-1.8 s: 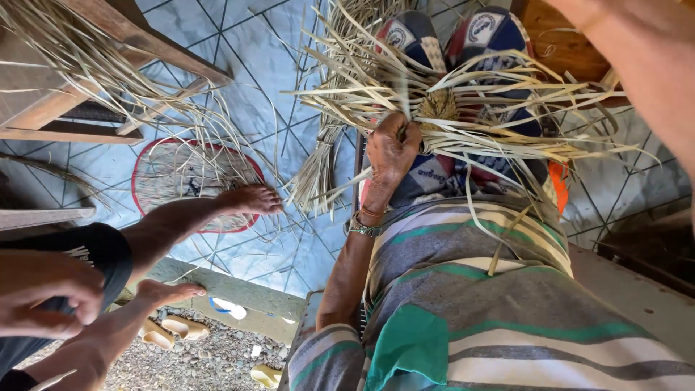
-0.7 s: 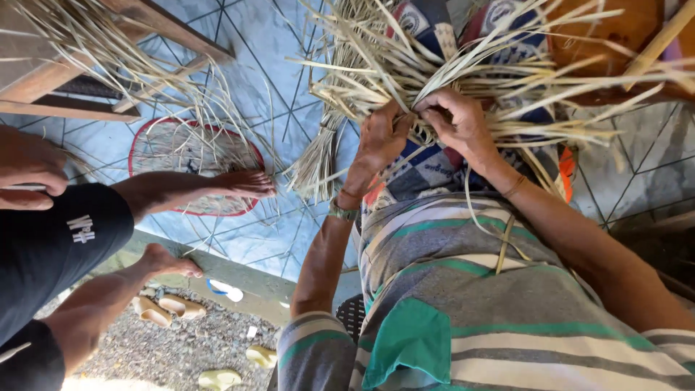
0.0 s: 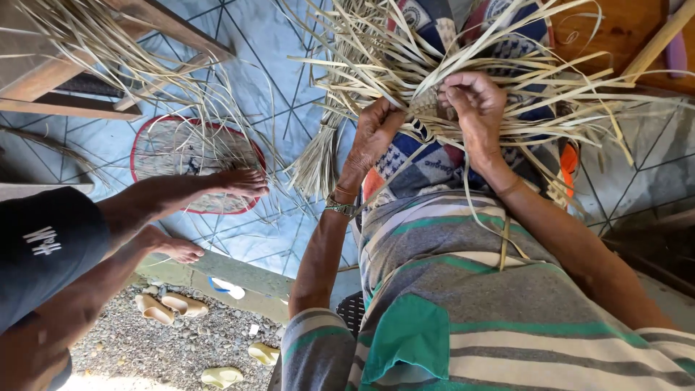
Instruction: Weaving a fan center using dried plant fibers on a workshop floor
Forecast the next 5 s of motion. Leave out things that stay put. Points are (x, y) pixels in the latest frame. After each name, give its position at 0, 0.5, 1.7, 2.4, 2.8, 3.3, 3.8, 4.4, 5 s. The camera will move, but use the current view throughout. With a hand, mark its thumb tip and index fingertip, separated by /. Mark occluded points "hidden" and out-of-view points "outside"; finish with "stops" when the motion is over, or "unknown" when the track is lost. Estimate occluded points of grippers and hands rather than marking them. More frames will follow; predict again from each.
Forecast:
partly woven fan with loose dried fiber strands: (428, 104) (431, 109) (424, 114) (427, 113) (423, 112) (409, 116) (411, 116) (418, 102) (408, 105)
left hand: (405, 115)/(407, 117) (406, 115)/(415, 112) (404, 121)/(400, 130) (403, 119)/(400, 126) (400, 121)/(393, 133) (394, 125)/(390, 130) (392, 126)/(395, 122) (390, 129)/(396, 120) (394, 132)/(393, 131)
right hand: (445, 93)/(447, 80) (444, 95)/(444, 86) (435, 102)/(430, 94) (437, 98)/(434, 95) (434, 96)/(432, 91) (415, 110)/(412, 107) (408, 114)/(400, 107) (399, 140)/(403, 133) (392, 111)/(393, 113)

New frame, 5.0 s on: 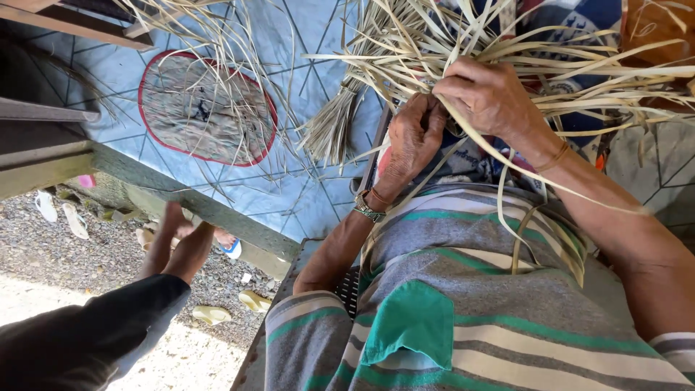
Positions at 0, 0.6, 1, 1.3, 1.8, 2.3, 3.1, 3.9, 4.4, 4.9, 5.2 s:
partly woven fan with loose dried fiber strands: (462, 85) (457, 83) (451, 79) (442, 77) (438, 79) (442, 85) (446, 91) (438, 80) (464, 69) (455, 66) (448, 71)
left hand: (440, 113)/(440, 112) (443, 94)/(444, 77) (428, 95)/(434, 88) (419, 93)/(419, 99) (419, 94)/(421, 100) (422, 97)/(419, 104) (425, 92)/(421, 94) (425, 81)/(417, 94) (434, 79)/(431, 88) (426, 71)/(415, 89) (427, 77)/(421, 84)
right hand: (440, 89)/(441, 92) (445, 74)/(443, 65) (433, 79)/(428, 65) (425, 78)/(418, 71) (412, 75)/(412, 70) (428, 87)/(422, 80) (418, 121)/(417, 113) (418, 123)/(409, 117) (551, 163)/(547, 164) (590, 88)/(580, 68) (434, 75)/(420, 63)

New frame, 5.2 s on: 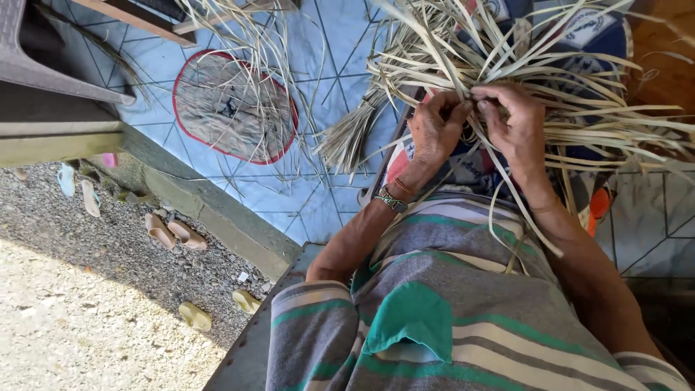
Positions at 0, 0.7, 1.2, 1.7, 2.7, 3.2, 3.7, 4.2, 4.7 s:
partly woven fan with loose dried fiber strands: (491, 100) (500, 101) (486, 123) (483, 122) (471, 124) (472, 121) (495, 124) stops
left hand: (469, 102)/(462, 109) (469, 99)/(462, 107) (465, 113)/(448, 128) (442, 123)/(435, 129) (441, 132)/(433, 123) (445, 139)/(449, 125) (458, 136)/(462, 130) (464, 127)/(471, 128) (460, 130)/(461, 134)
right hand: (479, 101)/(469, 88) (501, 107)/(507, 97) (464, 147)/(475, 118) (470, 149)/(473, 130) (477, 137)/(477, 125) (478, 131)/(481, 119) (478, 132)/(478, 124) (474, 153)/(473, 154) (482, 141)/(483, 140)

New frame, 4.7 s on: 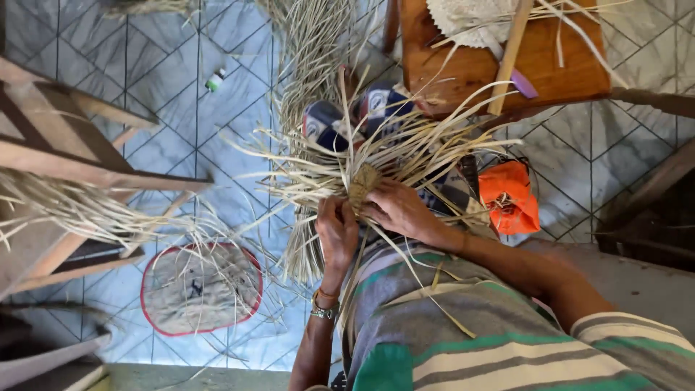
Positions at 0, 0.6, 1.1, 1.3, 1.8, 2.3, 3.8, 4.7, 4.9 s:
partly woven fan with loose dried fiber strands: (365, 185) (370, 195) (369, 185) (365, 185) (360, 187) (360, 189) (368, 181) (349, 180) (351, 177)
left hand: (346, 203)/(348, 204) (360, 205)/(362, 207) (360, 198)/(360, 199) (355, 199)/(355, 198) (344, 194)/(348, 198) (342, 190)/(343, 192) (345, 190)/(348, 198) (332, 192)/(336, 194) (333, 192)/(337, 186)
right hand: (360, 204)/(362, 202) (359, 199)/(359, 209) (359, 190)/(357, 188) (359, 190)/(355, 183) (371, 202)/(365, 202) (358, 186)/(354, 181) (334, 291)/(343, 286) (334, 193)/(317, 188) (342, 188)/(331, 187)

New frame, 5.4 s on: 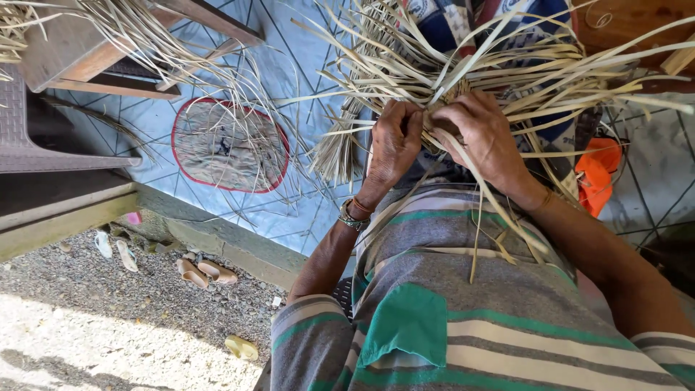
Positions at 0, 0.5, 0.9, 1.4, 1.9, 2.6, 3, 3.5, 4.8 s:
partly woven fan with loose dried fiber strands: (447, 103) (454, 111) (458, 115) (449, 113) (441, 108) (434, 112) (437, 112) (434, 109) (442, 114)
left hand: (416, 112)/(423, 114) (423, 117)/(430, 122) (435, 126)/(438, 126) (423, 125)/(423, 126) (411, 123)/(417, 118) (407, 118)/(411, 121) (408, 119)/(412, 119) stops
right hand: (436, 130)/(436, 122) (443, 131)/(440, 130) (452, 115)/(445, 117) (444, 114)/(437, 100) (435, 131)/(434, 123) (433, 126)/(430, 118) (420, 126)/(418, 115) (430, 125)/(420, 114) (427, 129)/(428, 120)

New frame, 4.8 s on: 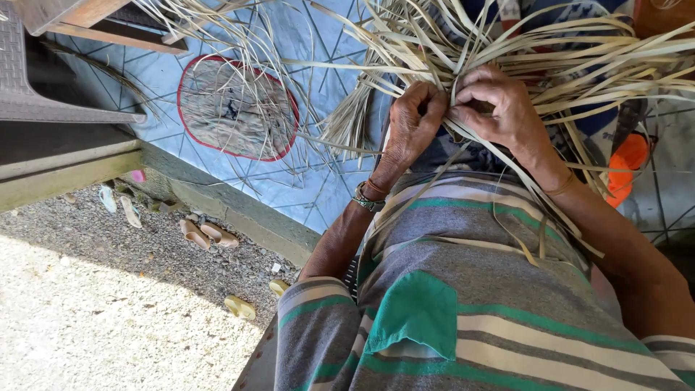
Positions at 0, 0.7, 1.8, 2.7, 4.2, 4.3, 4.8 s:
left hand: (441, 101)/(441, 108) (446, 102)/(441, 95) (446, 92)/(442, 99) (432, 97)/(436, 95) (444, 96)/(451, 92) (446, 95)/(452, 91) (455, 94)/(451, 97)
right hand: (454, 115)/(457, 105) (497, 67)/(475, 77) (668, 50)/(604, 105) (448, 103)/(447, 93) (461, 101)/(469, 96) (465, 105)/(469, 97) (463, 101)/(456, 90)

